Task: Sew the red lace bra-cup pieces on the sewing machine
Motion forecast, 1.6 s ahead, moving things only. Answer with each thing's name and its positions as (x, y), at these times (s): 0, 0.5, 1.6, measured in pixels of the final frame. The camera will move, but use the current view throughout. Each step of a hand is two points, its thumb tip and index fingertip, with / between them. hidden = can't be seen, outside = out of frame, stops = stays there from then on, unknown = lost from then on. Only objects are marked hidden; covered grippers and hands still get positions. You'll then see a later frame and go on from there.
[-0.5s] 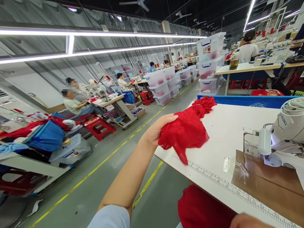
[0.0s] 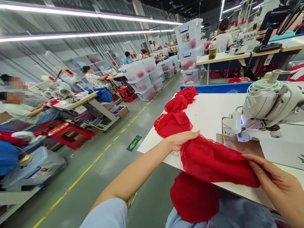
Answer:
red lace cup piece: (219, 162) (255, 167) (264, 173)
left hand: (203, 130)/(202, 141) (190, 138)/(193, 137) (215, 153)/(217, 153)
right hand: (251, 164)/(244, 157) (271, 171)/(258, 162) (292, 165)/(297, 168)

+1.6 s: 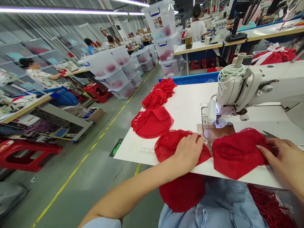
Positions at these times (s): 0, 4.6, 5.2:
red lace cup piece: (239, 153) (237, 146) (237, 146)
red lace cup piece: (178, 147) (187, 169) (178, 155)
left hand: (197, 144)/(200, 142) (169, 167)/(193, 154) (159, 139)/(163, 139)
right hand: (259, 141)/(262, 143) (208, 175)/(194, 170) (201, 159)/(195, 144)

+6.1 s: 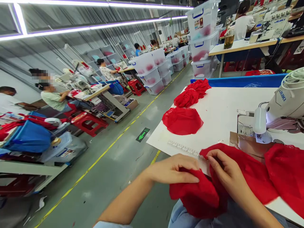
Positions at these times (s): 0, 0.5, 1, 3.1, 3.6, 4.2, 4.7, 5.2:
red lace cup piece: (287, 174) (287, 174) (287, 174) (287, 174) (287, 174) (287, 174) (287, 174) outside
red lace cup piece: (235, 171) (204, 184) outside hidden hidden hidden hidden hidden
red lace cup piece: hidden hidden hidden (183, 120) (182, 119) (227, 167) (219, 156) (208, 149)
left hand: (203, 183)/(192, 185) (198, 181)/(203, 185) outside (201, 117)/(197, 118) (181, 101)/(178, 112) (208, 127)/(203, 130) (200, 132)/(204, 129) (231, 158)/(232, 143)
right hand: (209, 157)/(206, 162) (209, 192)/(207, 178) (218, 205)/(222, 222) unknown

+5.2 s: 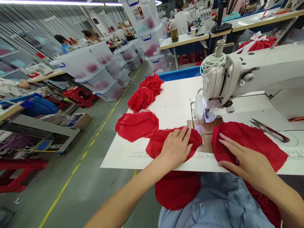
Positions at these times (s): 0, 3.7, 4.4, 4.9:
red lace cup piece: (137, 125) (163, 138) (182, 148) (208, 161)
right hand: (220, 157)/(218, 139) (195, 152)/(191, 153) unknown

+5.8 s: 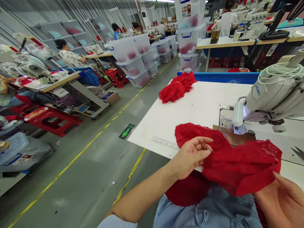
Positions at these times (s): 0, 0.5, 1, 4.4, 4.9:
red lace cup piece: (242, 166) (209, 172) (174, 156) hidden hidden
left hand: (215, 152)/(213, 142) (215, 163)/(204, 171) (175, 132)/(177, 136) (176, 166)/(174, 158) (182, 200)/(185, 161)
right hand: (268, 167)/(259, 149) (222, 169)/(218, 147) (202, 151)/(199, 137) (213, 191)/(213, 187) (187, 187)/(189, 185)

